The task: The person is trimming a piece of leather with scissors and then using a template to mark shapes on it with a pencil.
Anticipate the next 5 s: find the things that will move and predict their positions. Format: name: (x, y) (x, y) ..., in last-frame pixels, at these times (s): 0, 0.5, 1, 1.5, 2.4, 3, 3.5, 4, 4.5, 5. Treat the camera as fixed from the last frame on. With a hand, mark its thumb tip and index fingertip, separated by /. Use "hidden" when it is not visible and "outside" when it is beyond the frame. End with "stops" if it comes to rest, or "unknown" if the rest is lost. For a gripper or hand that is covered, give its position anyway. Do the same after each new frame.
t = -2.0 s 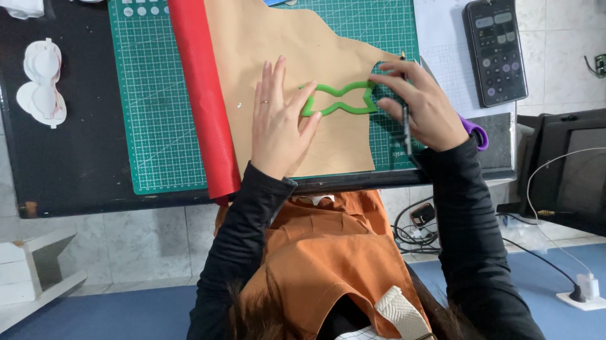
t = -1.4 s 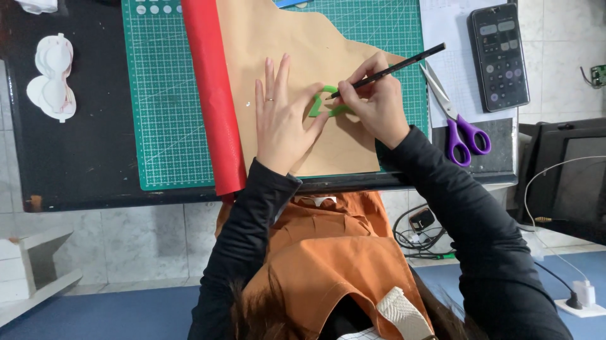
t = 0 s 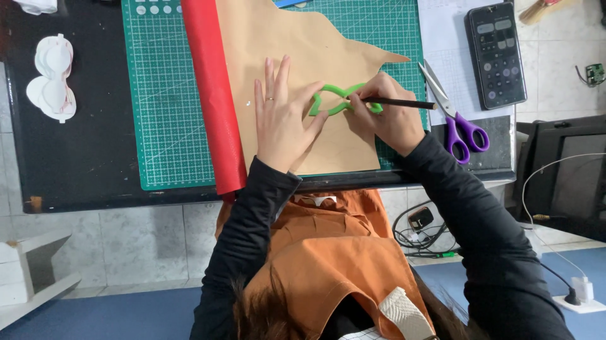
green bow-shaped template: (345, 100) (344, 100) (346, 101) (346, 101) (344, 100) (336, 102) (329, 103) (339, 103) (314, 110) (205, 156)
black pencil: (392, 102) (414, 78) (411, 83) (409, 100) (387, 89) (357, 88) (372, 80) (392, 73) (488, 133) (464, 152)
left hand: (326, 114)/(322, 85) (326, 115)/(323, 86) (326, 115)/(321, 88) (326, 116)/(322, 88) (326, 115)/(321, 89) (326, 116)/(321, 89) (325, 115)/(320, 87) (330, 118)/(320, 88) (307, 140)/(276, 106) (217, 190)/(169, 167)
right hand: (351, 99)/(364, 97) (369, 85)/(382, 83) (378, 85)/(391, 83) (374, 98)/(387, 98) (352, 98)/(366, 94) (323, 104)/(334, 99) (332, 93)/(342, 90) (344, 79)/(361, 75) (451, 108)/(466, 108) (422, 127)/(435, 132)

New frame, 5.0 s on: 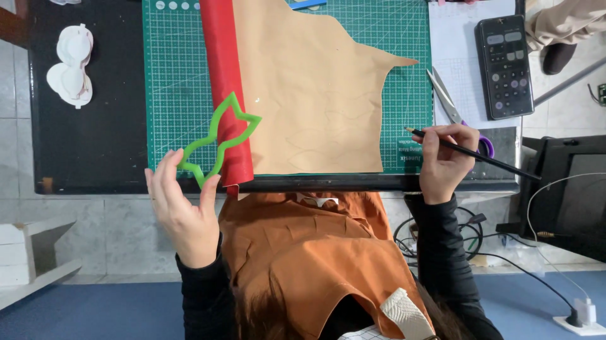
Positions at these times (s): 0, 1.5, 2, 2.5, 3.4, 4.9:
blue rectangular template: (308, 3) (308, 3) (342, 2) (376, 1) (313, 113) (314, 112)
black pencil: (472, 154) (379, 57) (394, 45) (408, 34) (361, 116) (366, 117)
left hand: (226, 175)/(182, 150) outside (174, 148)/(167, 121) (199, 163)/(197, 134) (297, 122)/(290, 92) (302, 122)/(302, 99)
right hand: (431, 127)/(443, 133) (360, 18)/outside unknown

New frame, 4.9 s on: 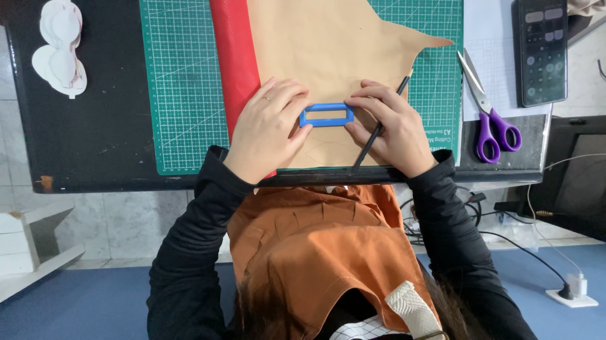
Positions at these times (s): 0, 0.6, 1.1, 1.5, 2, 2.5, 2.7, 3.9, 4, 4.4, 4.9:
black pencil: (383, 121) (387, 123) (410, 115) (390, 119) (353, 125) (386, 110) (380, 115) (377, 108) stops
left hand: (312, 124)/(313, 99) (317, 121)/(314, 109) (317, 124)/(317, 110) (318, 123)/(315, 112) (317, 124)/(316, 108) (318, 125)/(316, 112) (317, 124)/(315, 115) (315, 117)/(311, 94) (312, 117)/(310, 94) (307, 117)/(307, 96) (302, 119)/(305, 99)
right hand: (346, 121)/(348, 101) (353, 125)/(356, 90) (372, 114)/(391, 110) (358, 114)/(375, 111) (322, 124)/(337, 119) (357, 113)/(369, 111) (356, 117)/(366, 112) (347, 117)/(351, 97) stops

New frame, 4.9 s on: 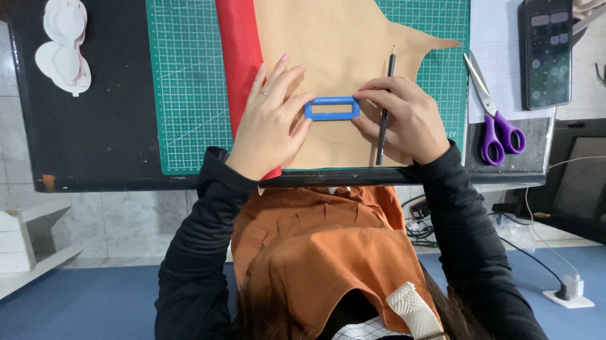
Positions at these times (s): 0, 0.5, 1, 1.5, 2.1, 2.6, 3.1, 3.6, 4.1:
black pencil: (385, 108) (385, 106) (386, 108) (386, 108) (387, 109) (428, 106) (405, 109) (359, 117) (395, 98)
left hand: (308, 118)/(312, 99) (308, 117)/(313, 98) (315, 116)/(316, 98) (316, 115)/(317, 96) (317, 116)/(317, 99) (324, 116)/(324, 106) stops
right hand: (356, 116)/(359, 96) (356, 115)/(358, 95) (357, 115)/(359, 96) (357, 116)/(359, 95) (357, 115)/(361, 96) (396, 99)/(396, 83) (369, 104)/(389, 102) (329, 116)/(342, 114) (366, 104)/(381, 101)

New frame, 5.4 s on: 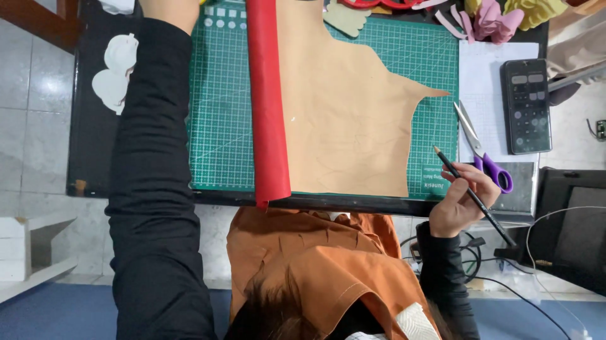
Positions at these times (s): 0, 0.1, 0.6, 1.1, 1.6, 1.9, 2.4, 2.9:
black pencil: (475, 197) (474, 203) (476, 189) (440, 48) (444, 66) (444, 66) (444, 66) hidden
partly rolled red and tan leather sheet: (329, 109) (329, 109) (329, 109) (328, 102) (319, 112) (296, 129) (311, 123) (307, 116)
purple-handled scissors: (479, 155) (479, 155) (479, 155) (479, 155) (484, 146) (479, 144) (493, 156) (398, 241)
right hand: (463, 177)/(470, 175) (461, 181)/(468, 178) (457, 170)/(464, 167) (446, 67)/(459, 62) (487, 164)/(493, 147) (483, 173)/(491, 142) (497, 181)/(519, 153) (395, 277)/(407, 257)

